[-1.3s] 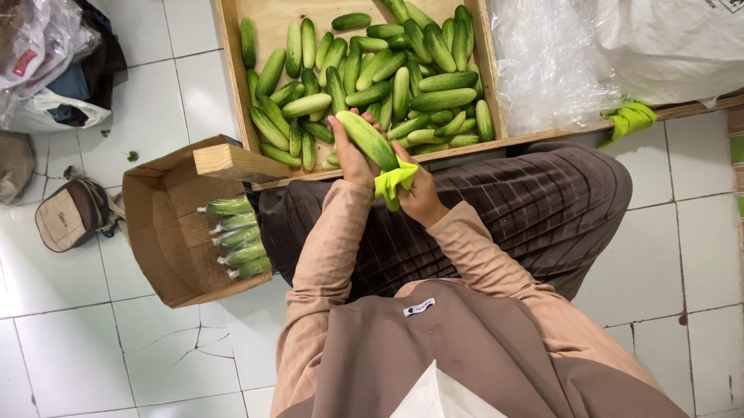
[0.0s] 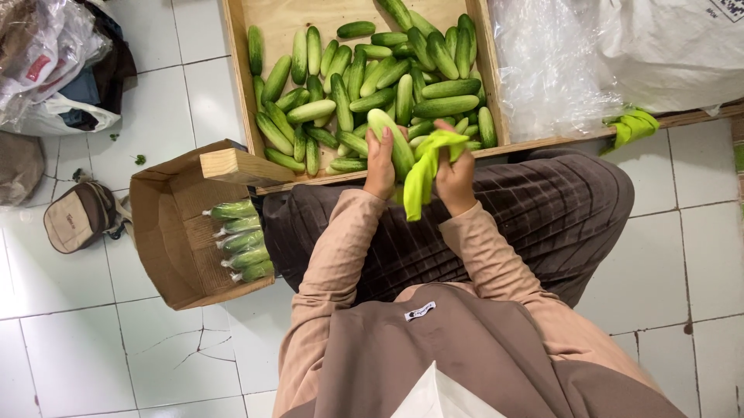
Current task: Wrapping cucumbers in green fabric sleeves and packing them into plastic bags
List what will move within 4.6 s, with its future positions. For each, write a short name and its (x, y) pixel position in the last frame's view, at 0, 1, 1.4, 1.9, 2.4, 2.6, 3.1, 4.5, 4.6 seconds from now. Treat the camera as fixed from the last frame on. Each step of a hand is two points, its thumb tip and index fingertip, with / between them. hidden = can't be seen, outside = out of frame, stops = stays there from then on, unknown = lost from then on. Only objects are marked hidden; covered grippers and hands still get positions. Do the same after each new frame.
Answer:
pale green cucumber: (392, 143) (409, 147) (420, 153) (412, 146) (404, 140) (405, 140) (401, 149) (371, 142) (365, 142)
lime green cloth: (424, 166) (414, 156) (430, 156) (424, 170) (402, 178) (402, 182) (410, 185) (399, 182) (397, 185)
left hand: (383, 128)/(389, 125) (408, 149)/(412, 146) (426, 154)/(427, 143) (412, 138)/(425, 134) (384, 130)/(401, 128) (390, 133)/(401, 121) (396, 134)/(416, 127) (337, 128)/(365, 124) (327, 128)/(356, 123)
right hand: (445, 137)/(436, 119) (408, 139)/(424, 130) (444, 125)/(430, 136) (428, 134)/(430, 128) (409, 152)/(417, 125) (398, 155)/(412, 124) (420, 143)/(416, 159) (409, 156)/(400, 146) (403, 157)/(394, 151)

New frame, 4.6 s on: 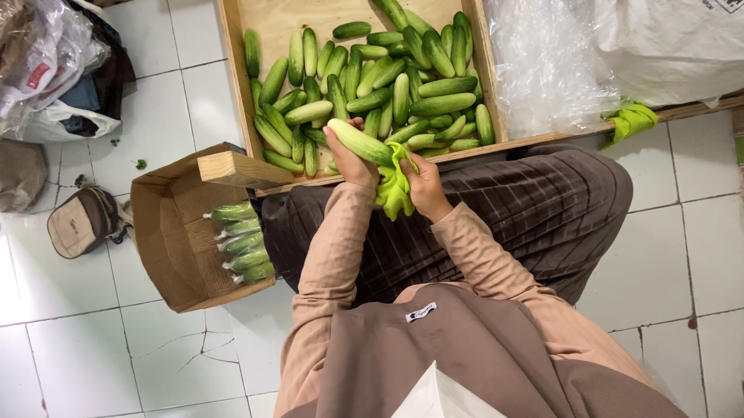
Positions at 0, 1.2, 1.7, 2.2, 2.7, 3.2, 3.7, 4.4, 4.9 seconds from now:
pale green cucumber: (362, 143) (390, 142) (409, 137) (410, 135) (427, 141) (400, 135) (316, 134) (208, 199) (196, 192)
lime green cloth: (395, 186) (408, 187) (412, 179) (412, 157) (429, 167) (420, 100) (292, 106) (232, 172) (223, 177)
left hand: (324, 130)/(352, 124) (380, 128)/(381, 107) (396, 139)/(403, 109) (385, 144)/(392, 109) (420, 143)/(422, 114) (429, 159)/(391, 113) (333, 130)/(311, 116) (231, 188)/(217, 186) (220, 187)/(204, 195)
right hand: (401, 157)/(391, 151) (417, 143)/(414, 168) (407, 143)/(410, 122) (394, 140)/(413, 102) (427, 124)/(419, 114) (433, 96)/(421, 88) (312, 109)/(295, 104) (212, 154)/(215, 144) (228, 151)/(222, 135)

